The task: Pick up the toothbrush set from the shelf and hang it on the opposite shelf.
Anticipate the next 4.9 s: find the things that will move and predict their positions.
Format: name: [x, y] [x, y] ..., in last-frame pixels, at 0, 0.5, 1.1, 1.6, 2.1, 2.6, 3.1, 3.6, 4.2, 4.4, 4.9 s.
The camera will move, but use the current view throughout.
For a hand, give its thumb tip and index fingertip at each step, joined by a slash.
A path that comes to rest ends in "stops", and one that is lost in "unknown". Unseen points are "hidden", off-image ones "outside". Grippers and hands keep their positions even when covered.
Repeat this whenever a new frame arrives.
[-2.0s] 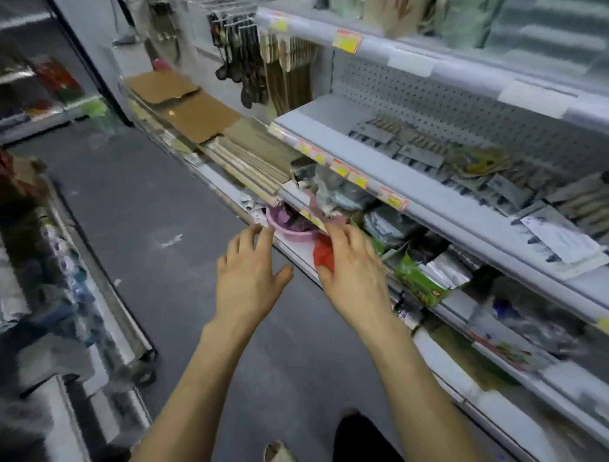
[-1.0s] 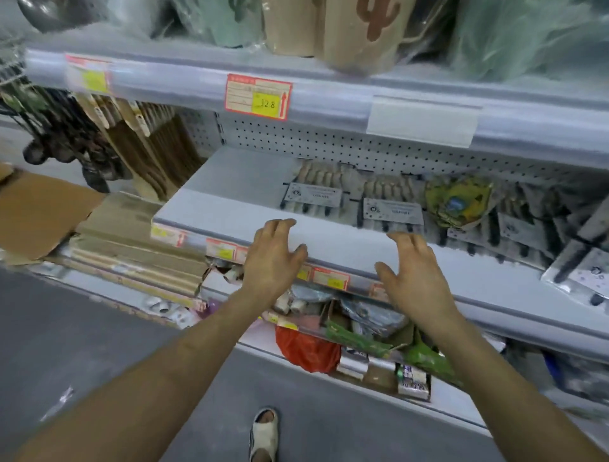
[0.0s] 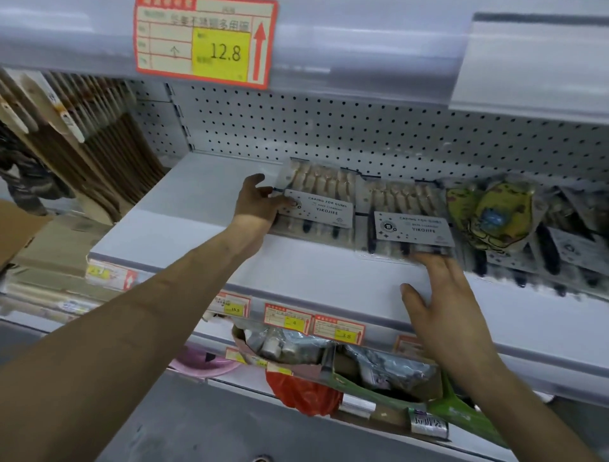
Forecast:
six-pack toothbrush set: [318, 200] [305, 206] [256, 210] [272, 231] [281, 231] [292, 237] [470, 291] outside hidden hidden hidden
six-pack toothbrush set: [409, 219] [401, 217] [382, 231] [374, 233] [388, 244] [417, 245] outside hidden hidden hidden hidden
left hand: [291, 202]/[264, 180] [285, 218]/[276, 204] [223, 227]/[212, 203] [241, 250]/[228, 220] [232, 223]/[237, 222] [235, 242]/[241, 231] [404, 274]/[433, 269] outside unknown
right hand: [408, 288]/[411, 258] [404, 255]/[421, 227] [397, 258]/[400, 270] [384, 252]/[426, 226] [425, 242]/[420, 241] [482, 283]/[470, 258] outside unknown

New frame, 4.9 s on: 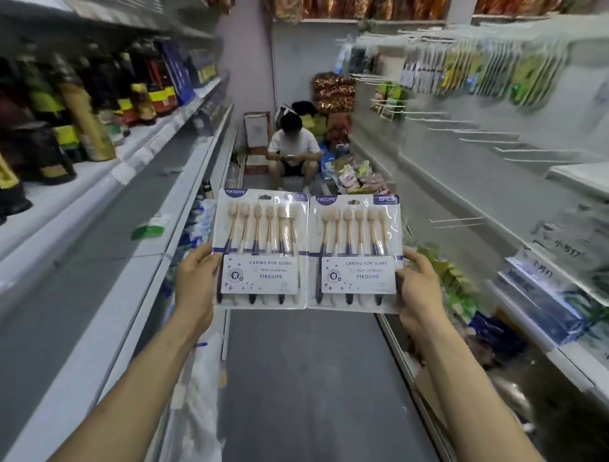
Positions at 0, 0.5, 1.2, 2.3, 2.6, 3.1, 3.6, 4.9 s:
six-pack toothbrush set: [261, 249] [274, 154] [324, 114] [346, 76] [348, 76] [352, 79] [360, 80] [393, 65]
six-pack toothbrush set: [355, 252] [336, 169] [370, 124] [385, 74] [391, 67] [401, 67] [411, 65] hidden
left hand: [221, 255]/[226, 244] [249, 157]/[254, 149] [308, 114]/[312, 110] [337, 77]/[337, 73] [339, 77]/[340, 73] [344, 79]/[345, 76] [351, 81]/[354, 77] [385, 69]/[388, 66]
right hand: [393, 272]/[394, 250] [355, 173]/[357, 162] [376, 125]/[381, 119] [381, 81]/[385, 72] [386, 72]/[391, 64] [395, 74]/[402, 65] [406, 88]/[411, 86] [402, 64]/[398, 67]

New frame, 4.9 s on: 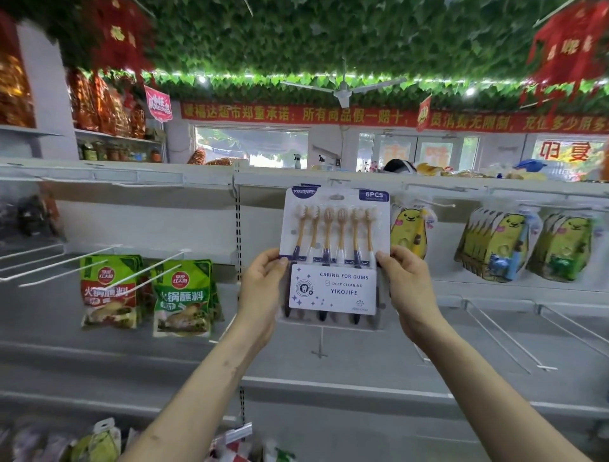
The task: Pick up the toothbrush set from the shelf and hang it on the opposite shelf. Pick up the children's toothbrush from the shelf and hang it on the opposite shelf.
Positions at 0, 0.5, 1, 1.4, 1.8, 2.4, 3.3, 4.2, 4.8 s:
six-pack toothbrush set: [335, 255] [335, 248] [332, 242] [332, 242] hidden hidden hidden hidden hidden
left hand: [281, 262]/[288, 254] [287, 255]/[291, 252] [340, 323]/[332, 308] [571, 405]/[538, 345] outside outside unknown
right hand: [380, 254]/[372, 262] [375, 250]/[367, 262] [410, 331]/[410, 317] outside outside unknown

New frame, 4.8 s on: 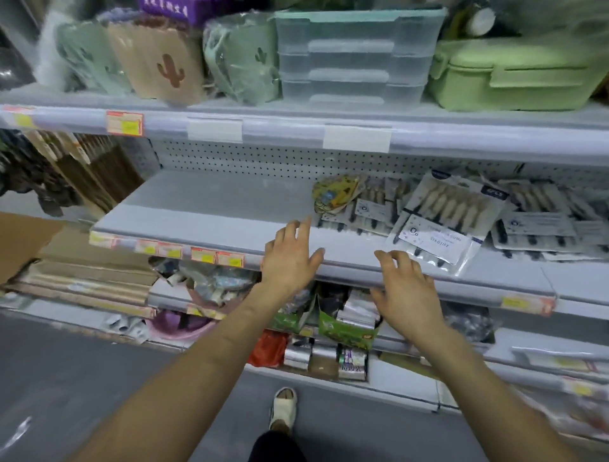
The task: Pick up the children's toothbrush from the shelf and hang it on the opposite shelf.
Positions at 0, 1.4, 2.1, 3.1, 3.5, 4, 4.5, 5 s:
yellow children's toothbrush pack: [338, 193] [291, 191] [284, 197] [407, 262] outside outside hidden hidden
green children's toothbrush pack: hidden [321, 195] [318, 197] [478, 275] outside outside hidden hidden
left hand: [321, 249]/[305, 221] [281, 197]/[287, 194] [275, 202]/[273, 194] [400, 281]/[392, 264] outside outside unknown
right hand: [375, 288]/[380, 253] [333, 212]/[337, 197] [320, 207]/[331, 187] [468, 313]/[492, 293] outside outside unknown

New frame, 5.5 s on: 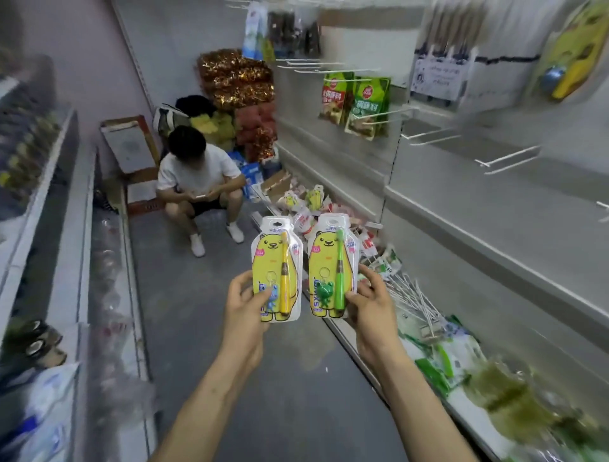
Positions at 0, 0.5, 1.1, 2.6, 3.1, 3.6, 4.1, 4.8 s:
yellow children's toothbrush pack: [277, 270] [359, 170] [477, 84] [562, 49] [580, 49] [572, 52] stops
green children's toothbrush pack: [333, 267] [401, 179] [534, 123] [560, 146] [577, 146] outside outside outside
left hand: [271, 290]/[263, 275] [347, 184]/[344, 173] [453, 102]/[455, 89] [526, 62]/[530, 50] [547, 68]/[541, 65] [606, 128]/outside outside outside
right hand: [348, 299]/[351, 267] [406, 212]/[417, 188] [530, 165]/[561, 136] [563, 186]/[591, 155] [581, 190]/[606, 158] outside outside outside

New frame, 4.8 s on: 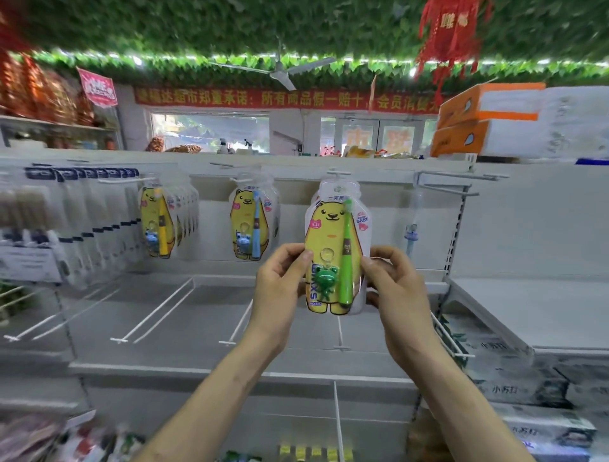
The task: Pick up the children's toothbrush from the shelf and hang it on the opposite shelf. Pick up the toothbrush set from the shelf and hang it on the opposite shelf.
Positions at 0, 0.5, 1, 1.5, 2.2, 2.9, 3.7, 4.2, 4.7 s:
green children's toothbrush pack: [337, 250] [332, 241] [330, 228] [331, 221] [327, 220] hidden hidden hidden hidden
left hand: [307, 253]/[314, 254] [306, 252]/[312, 255] [307, 233]/[312, 238] [312, 227]/[315, 234] [437, 291]/[437, 263] outside unknown
right hand: [367, 257]/[364, 254] [360, 257]/[352, 255] [346, 239]/[344, 244] [348, 232]/[347, 238] [472, 305]/[487, 280] outside unknown

